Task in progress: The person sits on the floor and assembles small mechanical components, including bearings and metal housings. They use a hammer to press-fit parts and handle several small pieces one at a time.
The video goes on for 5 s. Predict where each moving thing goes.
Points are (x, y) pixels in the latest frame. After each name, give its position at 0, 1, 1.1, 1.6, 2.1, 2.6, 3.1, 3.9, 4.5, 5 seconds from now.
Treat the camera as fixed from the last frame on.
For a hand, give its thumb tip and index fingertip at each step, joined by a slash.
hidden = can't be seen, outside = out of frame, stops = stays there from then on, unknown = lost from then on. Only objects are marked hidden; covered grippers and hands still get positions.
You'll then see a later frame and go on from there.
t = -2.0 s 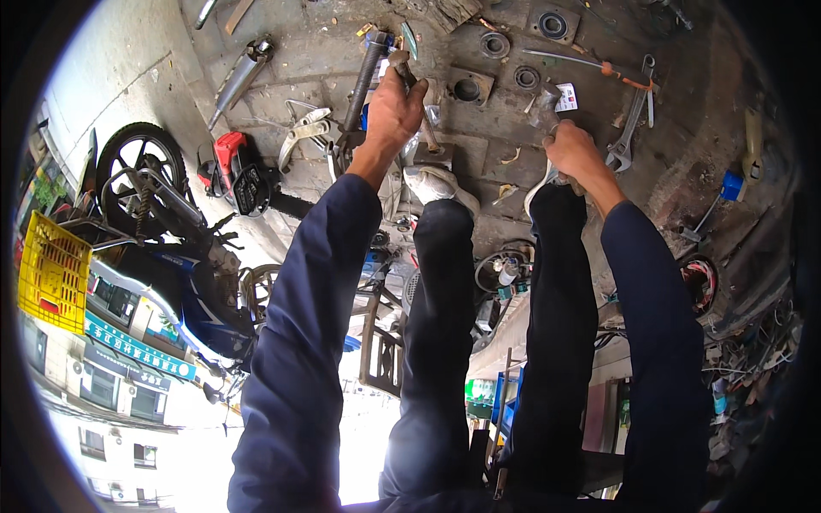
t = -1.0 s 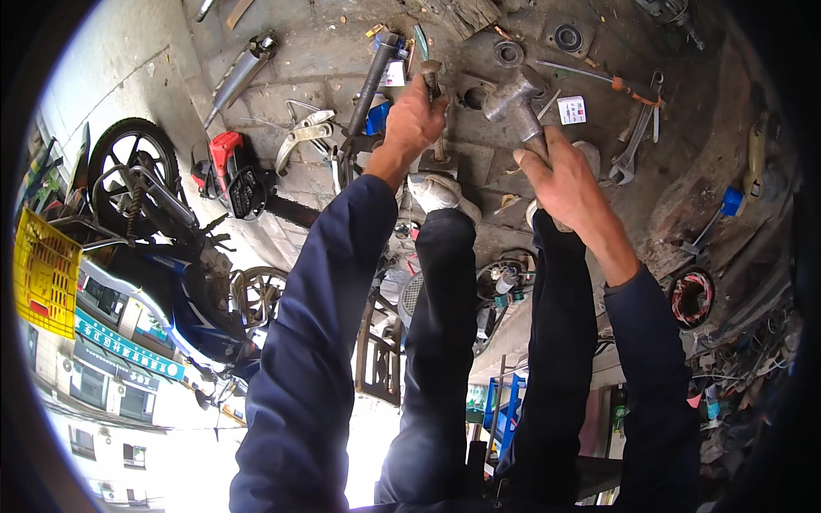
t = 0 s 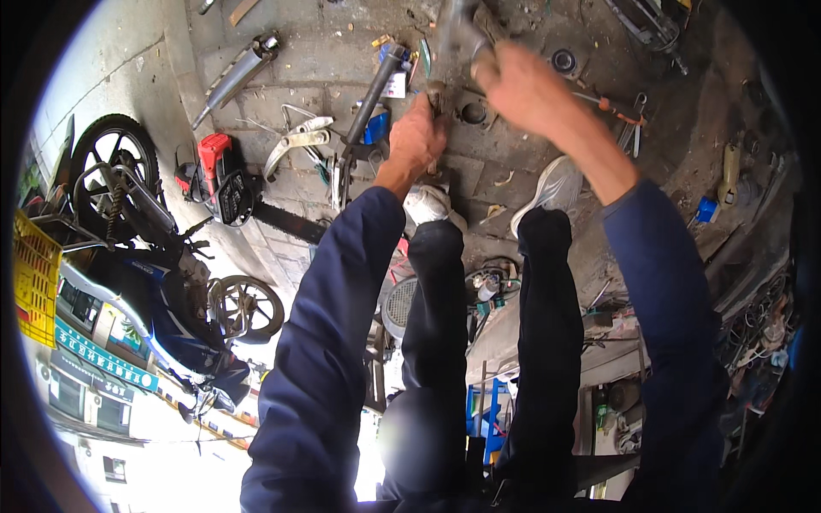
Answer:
short steel sledge hammer: (467, 28) (497, 35) (465, 81) (573, 147) (594, 161) (591, 167) stops
long rusty steel rod: (434, 128) (437, 134) (437, 137) (425, 114) (404, 137) (385, 162) (392, 173) (408, 143) (405, 159) (405, 159)
square metal bearing housing: (434, 178) (434, 178) (434, 178) (434, 178) (434, 178) (434, 178) (442, 171) (468, 173) stops
left hand: (446, 115)/(429, 101) (446, 122)/(431, 108) (445, 130)/(430, 113) (432, 90)/(416, 69) (406, 95)/(385, 87) (401, 151)/(392, 127) (401, 171)/(390, 154) (426, 163)/(419, 138) (444, 171)/(440, 138) (464, 168)/(456, 136)
right hand: (469, 63)/(494, 73) (478, 60)/(496, 65) (475, 104)/(495, 112) (564, 169)/(566, 181) (586, 188)/(597, 182) (459, 200)/(460, 183) (465, 179)/(480, 173) (492, 168)/(499, 159) (555, 141)/(563, 137) (554, 118)/(560, 111)

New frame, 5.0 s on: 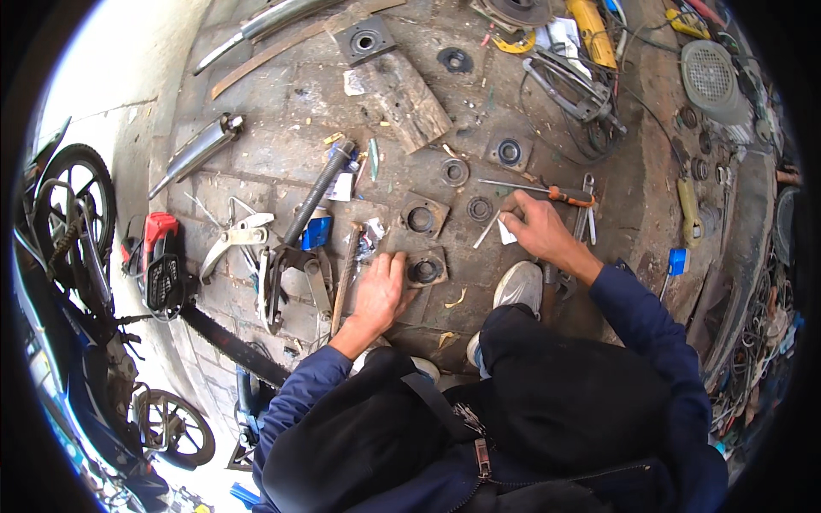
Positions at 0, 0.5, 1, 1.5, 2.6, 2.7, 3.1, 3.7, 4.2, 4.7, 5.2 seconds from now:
right hand: (505, 218)/(510, 212) (494, 212)/(497, 207) (502, 200)/(506, 195) (498, 197)/(502, 192) (473, 267)/(477, 253) (470, 266)/(475, 252) (470, 266)/(472, 253) (472, 265)/(476, 255) (476, 260)/(491, 258) (485, 264)/(486, 250) (621, 251)/(627, 243)

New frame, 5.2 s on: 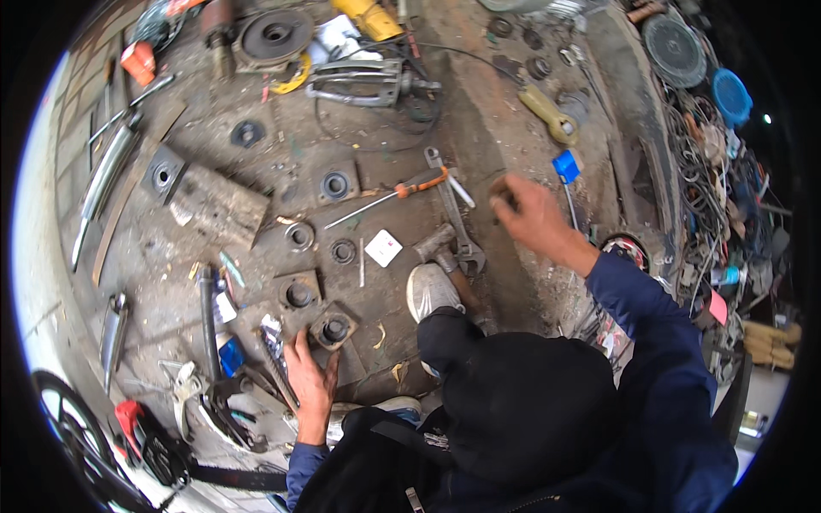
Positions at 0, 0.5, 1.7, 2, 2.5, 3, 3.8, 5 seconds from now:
small white bearing box: (382, 248) (382, 248) (382, 248) (383, 249) (320, 334) (322, 344) (332, 325) (335, 368)
left hand: (333, 357)/(303, 328) (329, 359)/(299, 329) (319, 376)/(290, 355) (312, 385)/(291, 372) (316, 334)/(324, 312) (307, 332)/(325, 322) (314, 316)/(325, 311) (355, 374)/(315, 358)
right hand: (499, 200)/(500, 188) (564, 184)/(579, 163) (421, 230)/(416, 207) (392, 263)/(392, 232) (333, 351)/(318, 316) (325, 321)/(321, 319) (334, 304)/(327, 305) (329, 354)/(320, 356)

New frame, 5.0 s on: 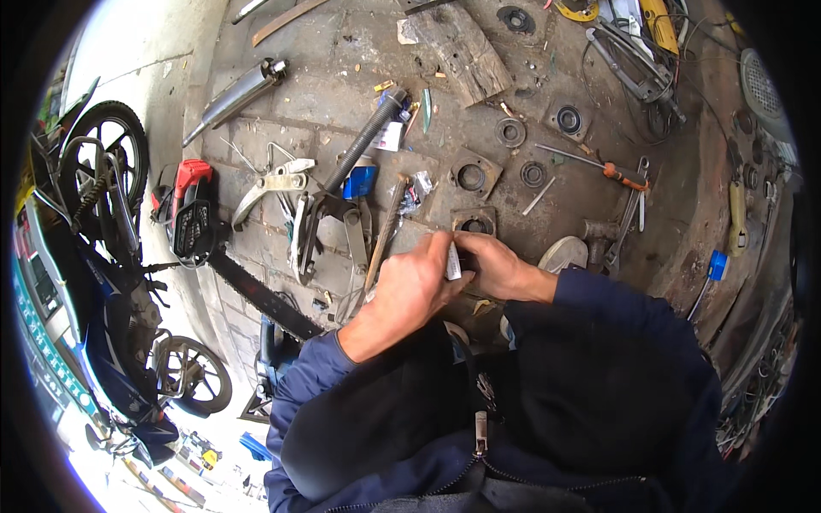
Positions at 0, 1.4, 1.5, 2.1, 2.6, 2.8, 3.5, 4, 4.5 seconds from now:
small white bearing box: (453, 262) (445, 245) (445, 245) (459, 259) (463, 265) (485, 283) stops
shiny new ball bearing: hidden hidden hidden hidden (501, 252) (522, 245) (443, 248) (436, 237) (438, 232)
clear plastic bearing wrapper: hidden hidden hidden hidden (501, 248) (521, 242) (441, 247) (435, 233) (436, 228)
left hand: (466, 281)/(446, 240) (459, 257)/(443, 224) (460, 257)/(443, 223) (457, 264)/(452, 241) (462, 271)/(459, 253) (484, 295)/(485, 263) (446, 249)/(450, 235) (432, 237)/(445, 227) (427, 231)/(442, 229)
right hand: (450, 246)/(436, 242) (465, 244)/(459, 248) (465, 244)/(459, 248) (487, 259)/(477, 258) (515, 251)/(506, 242) (536, 247)/(529, 236) (465, 257)/(454, 243) (457, 247)/(458, 229) (453, 239)/(454, 216)

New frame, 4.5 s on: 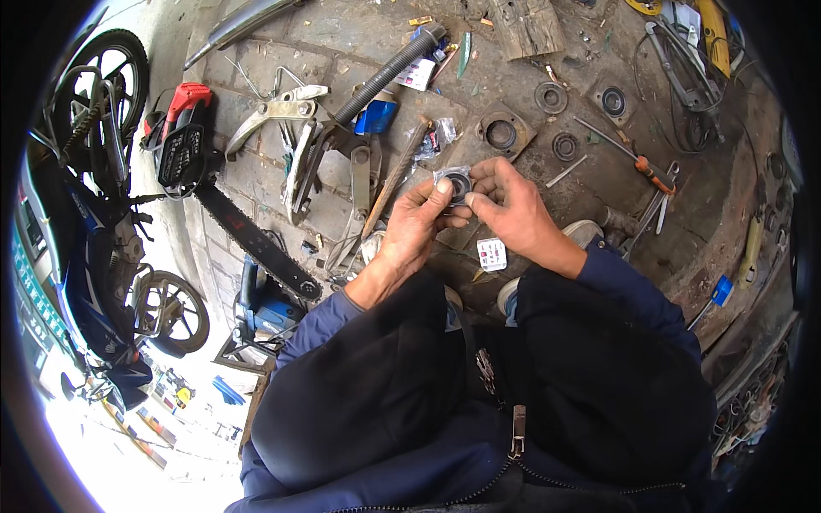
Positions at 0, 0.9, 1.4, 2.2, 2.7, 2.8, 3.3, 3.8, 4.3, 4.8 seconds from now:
shiny new ball bearing: (454, 187) (453, 188) (457, 200) (462, 209) (469, 248) (470, 250) (473, 234) (476, 216) (487, 222) (487, 223)
clear plastic bearing wrapper: (453, 182) (455, 185) (458, 196) (461, 201) (467, 243) (466, 245) (464, 230) (461, 214) (473, 220) (474, 216)
left hand: (443, 183)/(458, 184) (446, 191)/(448, 179) (454, 199)/(451, 187) (456, 206)/(450, 196) (475, 233)/(467, 233) (474, 233)/(465, 233) (467, 227)/(461, 228) (448, 191)/(445, 195) (467, 201)/(460, 204) (463, 207)/(456, 208)
right hand: (470, 198)/(474, 173) (484, 188)/(483, 182) (492, 186)/(493, 185) (479, 208)/(484, 202) (483, 234)/(482, 226) (482, 234)/(484, 231) (480, 225)/(480, 234) (490, 270)/(494, 263) (488, 230)/(483, 222) (487, 229)/(487, 218)

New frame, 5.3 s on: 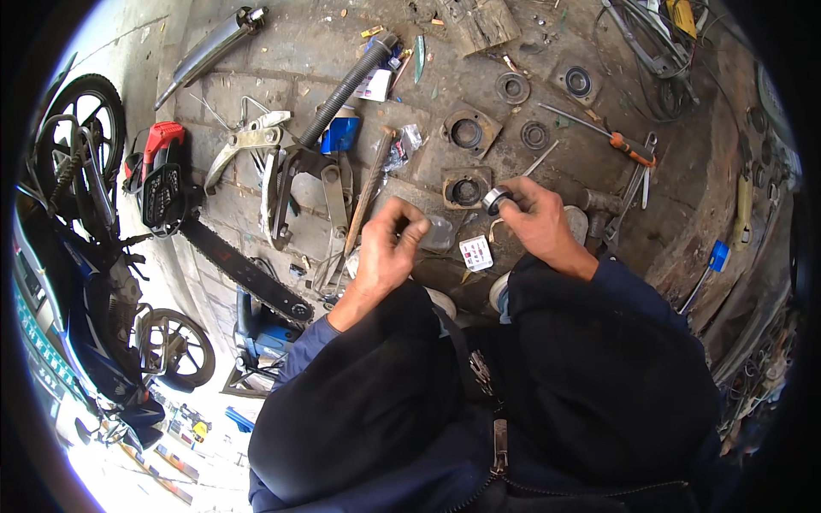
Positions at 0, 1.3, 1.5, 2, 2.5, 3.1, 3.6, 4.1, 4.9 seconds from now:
short steel sledge hammer: (599, 208) (599, 208) (599, 208) (604, 192) (602, 206) (477, 215) (463, 213) (469, 202) (463, 213)
shiny new ball bearing: (496, 200) (458, 195) (459, 194) (455, 188) stops
clear plastic bearing wrapper: (437, 232) hidden hidden hidden (427, 248) stops
left hand: (426, 229)/(419, 228) (457, 201)/(444, 201) (457, 200)/(444, 200) (455, 215)/(435, 172) (445, 208)/(438, 163) (437, 207)/(429, 160) stops
right hand: (499, 205)/(496, 189) (473, 193)/(488, 183) (475, 192)/(489, 183) (584, 189)/(596, 189) (600, 220)/(602, 222) (495, 233)/(516, 221) (487, 236)/(510, 227) (491, 229)/(514, 223) (490, 237)/(512, 227)

